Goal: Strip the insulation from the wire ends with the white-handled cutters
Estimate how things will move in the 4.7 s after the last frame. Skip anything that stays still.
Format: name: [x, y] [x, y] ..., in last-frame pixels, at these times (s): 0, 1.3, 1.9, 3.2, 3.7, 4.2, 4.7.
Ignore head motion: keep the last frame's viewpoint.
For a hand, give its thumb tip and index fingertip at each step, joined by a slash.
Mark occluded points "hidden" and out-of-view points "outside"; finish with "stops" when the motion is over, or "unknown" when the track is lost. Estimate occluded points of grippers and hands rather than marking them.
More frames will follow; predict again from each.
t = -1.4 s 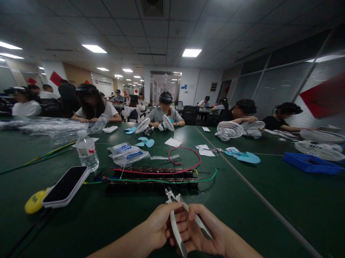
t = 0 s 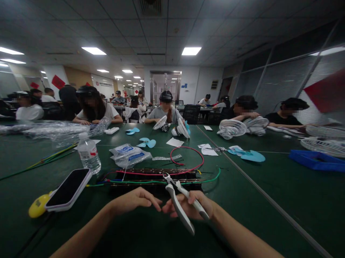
white-handled cutters: [181, 197] [194, 201] [191, 197] [188, 196] [182, 191] [180, 194] [180, 194]
left hand: [152, 204]/[160, 207] [176, 184]/[177, 181] [172, 184]/[173, 183] [172, 189]/[175, 190] [167, 185]/[168, 189] stops
right hand: [189, 203]/[168, 206] [202, 207]/[183, 201] [196, 202]/[182, 193] [198, 212]/[189, 200] [192, 210]/[180, 193] [191, 211]/[178, 196] [190, 211]/[179, 198]

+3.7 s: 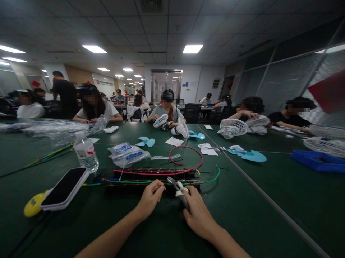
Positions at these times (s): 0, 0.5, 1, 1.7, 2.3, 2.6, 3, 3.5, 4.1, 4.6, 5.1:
right hand: [190, 211]/[178, 194] [189, 212]/[175, 196] [188, 212]/[176, 198] [187, 190]/[185, 190] [181, 200]/[183, 197] [186, 207]/[183, 199] [184, 215]/[174, 197] [182, 212]/[175, 201] [180, 208]/[176, 200] [180, 207]/[179, 193] [181, 207]/[180, 195]

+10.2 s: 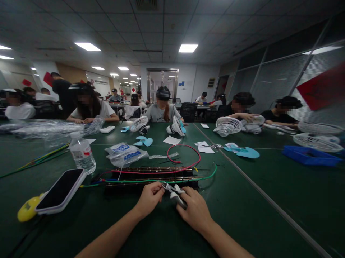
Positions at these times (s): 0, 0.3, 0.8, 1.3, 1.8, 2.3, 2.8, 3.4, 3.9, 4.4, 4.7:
right hand: [181, 203]/[179, 198] [180, 202]/[181, 200] [182, 203]/[179, 196] [180, 203]/[180, 199] [180, 206]/[181, 207] [180, 204]/[183, 207] [180, 206]/[181, 203] stops

